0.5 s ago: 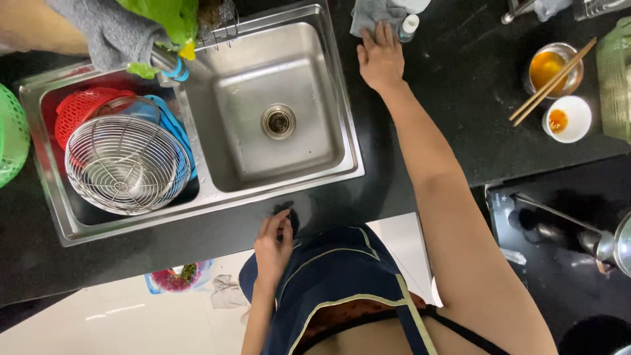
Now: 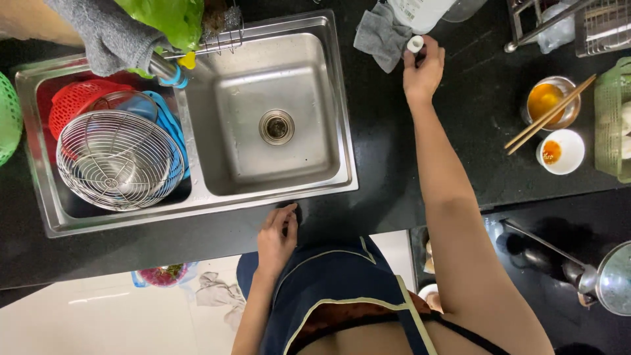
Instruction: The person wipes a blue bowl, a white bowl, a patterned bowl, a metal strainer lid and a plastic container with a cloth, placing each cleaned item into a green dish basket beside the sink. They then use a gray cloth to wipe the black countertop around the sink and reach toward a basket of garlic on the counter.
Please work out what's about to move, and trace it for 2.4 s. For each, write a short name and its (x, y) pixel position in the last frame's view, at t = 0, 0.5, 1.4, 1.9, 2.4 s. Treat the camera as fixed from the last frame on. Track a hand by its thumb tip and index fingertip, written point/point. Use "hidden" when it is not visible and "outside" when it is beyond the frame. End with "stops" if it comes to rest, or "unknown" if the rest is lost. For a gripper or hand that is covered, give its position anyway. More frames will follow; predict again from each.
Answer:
small bottle with white cap: (416, 48) (375, 7) outside stops
left hand: (293, 216)/(294, 206) (293, 215)/(294, 205) (320, 208)/(325, 200) (337, 216)/(342, 209) (367, 216)/(372, 207)
right hand: (407, 53)/(422, 37) (373, 6)/outside (360, 134)/(360, 124) (533, 164)/(533, 153) (608, 146)/(613, 134)

